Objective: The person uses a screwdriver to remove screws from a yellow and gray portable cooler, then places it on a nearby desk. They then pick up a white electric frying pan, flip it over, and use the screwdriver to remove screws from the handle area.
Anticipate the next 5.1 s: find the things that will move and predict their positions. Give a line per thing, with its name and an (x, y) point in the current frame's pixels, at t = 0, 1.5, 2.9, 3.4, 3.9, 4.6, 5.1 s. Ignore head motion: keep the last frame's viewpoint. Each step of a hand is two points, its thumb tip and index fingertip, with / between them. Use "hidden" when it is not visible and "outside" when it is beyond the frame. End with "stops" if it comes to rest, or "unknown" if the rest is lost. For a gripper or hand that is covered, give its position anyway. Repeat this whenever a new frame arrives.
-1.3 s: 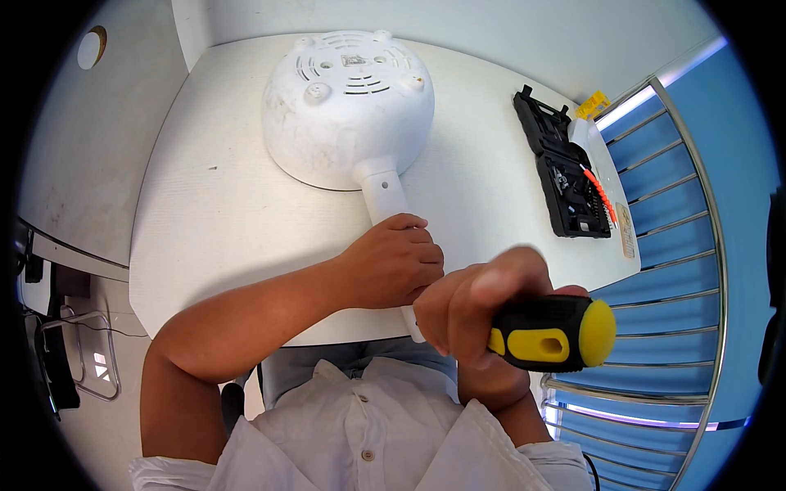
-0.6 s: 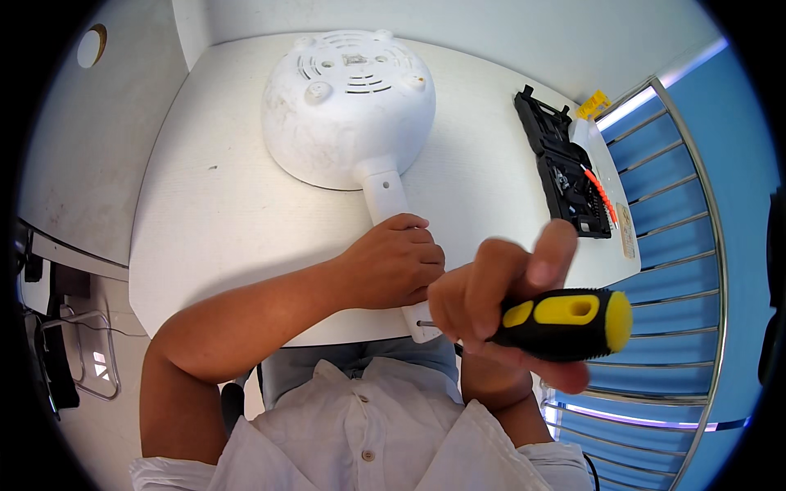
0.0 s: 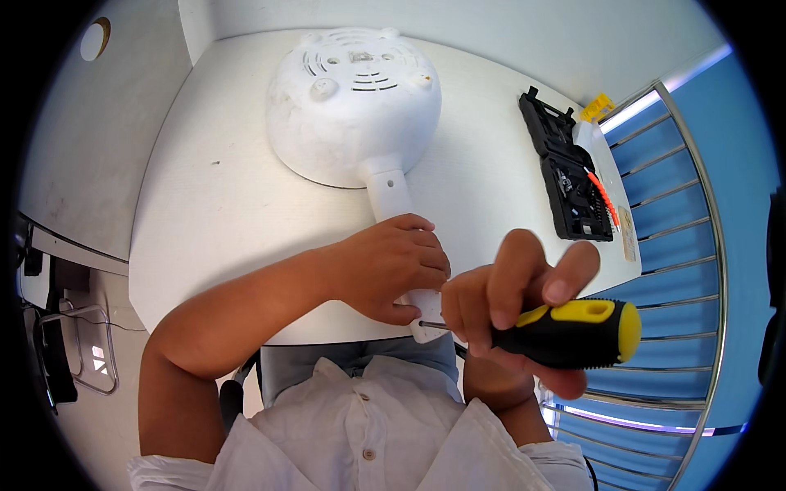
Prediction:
white electric frying pan: (356, 123) (338, 121) stops
black and yellow screwdriver: (549, 333) (573, 303) (560, 263) (559, 268) (555, 273) (565, 280) (569, 301)
left hand: (419, 305)/(434, 285) (422, 311)/(446, 263) stops
right hand: (589, 375)/(544, 278) (605, 360)/(587, 251) (623, 291)/(580, 189) (622, 304)/(572, 190) (613, 300)/(576, 186) (604, 328)/(569, 198) (581, 361)/(573, 240)

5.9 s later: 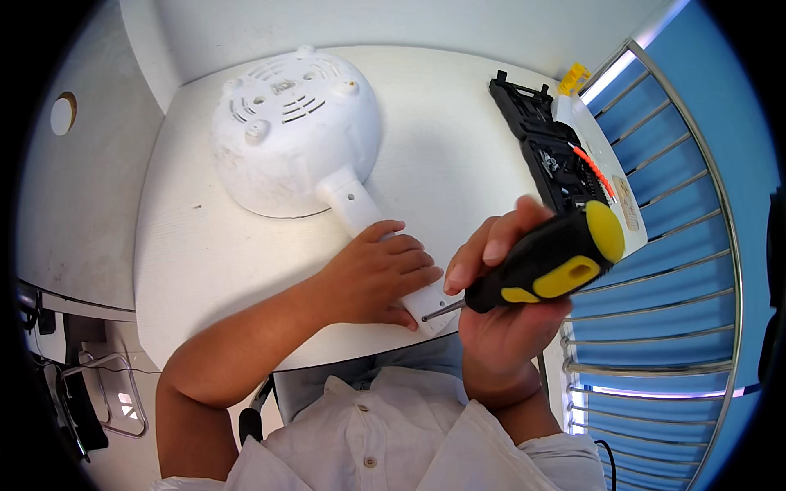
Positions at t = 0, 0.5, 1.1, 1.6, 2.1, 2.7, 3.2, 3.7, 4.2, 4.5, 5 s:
black and yellow screwdriver: (528, 265) (524, 266) (524, 251) (535, 270) (563, 280) (542, 286) (530, 304) (540, 306) (533, 274) (531, 279) (543, 297)
left hand: (412, 323)/(434, 273) (412, 322)/(431, 273) (409, 323)/(431, 273) (413, 325)/(434, 278) (417, 325)/(428, 298) stops
right hand: (573, 316)/(529, 188) (538, 317)/(533, 191) (574, 291)/(540, 177) (574, 343)/(557, 191) (610, 338)/(594, 194) (583, 369)/(574, 205) (556, 384)/(546, 215) (539, 373)/(566, 222) (589, 323)/(513, 193) (590, 324)/(513, 194) (604, 346)/(539, 208)

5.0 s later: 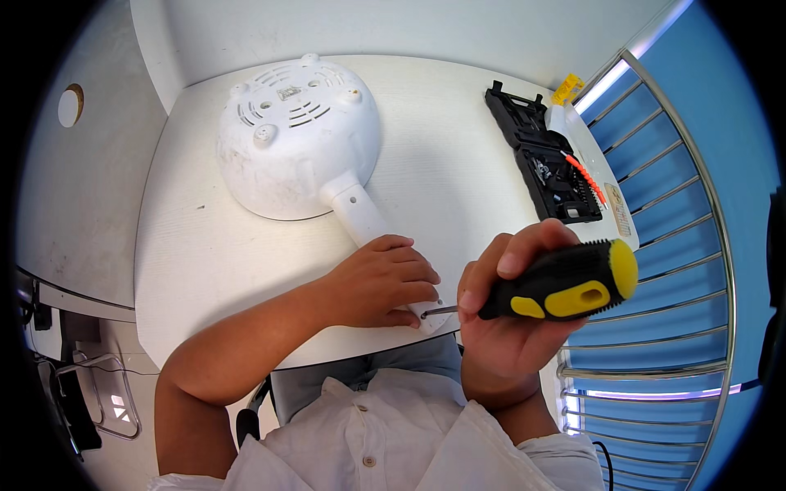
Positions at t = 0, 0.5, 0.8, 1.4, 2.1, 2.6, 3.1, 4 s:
white electric frying pan: (303, 151) (306, 149) (303, 150) (303, 150) (304, 150) (341, 147) (359, 146) (398, 157)
black and yellow screwdriver: (538, 286) (592, 301) (621, 276) (586, 250) (594, 255) (607, 228) (480, 97) (402, 74)
small metal screw: (424, 315) (318, 267) (269, 241) (206, 205) stops
left hand: (416, 321)/(426, 298) (417, 300)/(418, 291) (285, 227)/(284, 219) (199, 213)/(202, 208) (423, 302)/(429, 277) (374, 346)/(360, 337) (345, 269)/(312, 214) (346, 284)/(332, 212)
right hand: (595, 329)/(534, 208) (643, 342)/(629, 234) (667, 292)/(659, 226) (632, 250)/(612, 203) (643, 256)/(629, 209) (672, 251)/(650, 161) (591, 104)/(511, 16) (489, 34)/(403, 6)

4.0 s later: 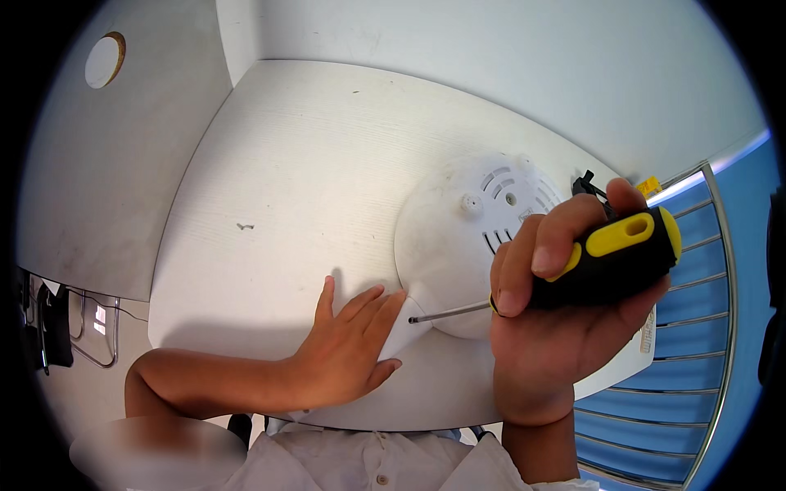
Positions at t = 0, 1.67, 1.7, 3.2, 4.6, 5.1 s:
black and yellow screwdriver: (571, 268) (520, 301) (518, 300) (553, 317) (521, 296) (535, 322)
right hand: (674, 280)/(612, 167) (608, 364)/(551, 166) (609, 363)/(545, 167) (654, 339)/(540, 255) (629, 302)/(469, 217) (635, 345)/(524, 266)

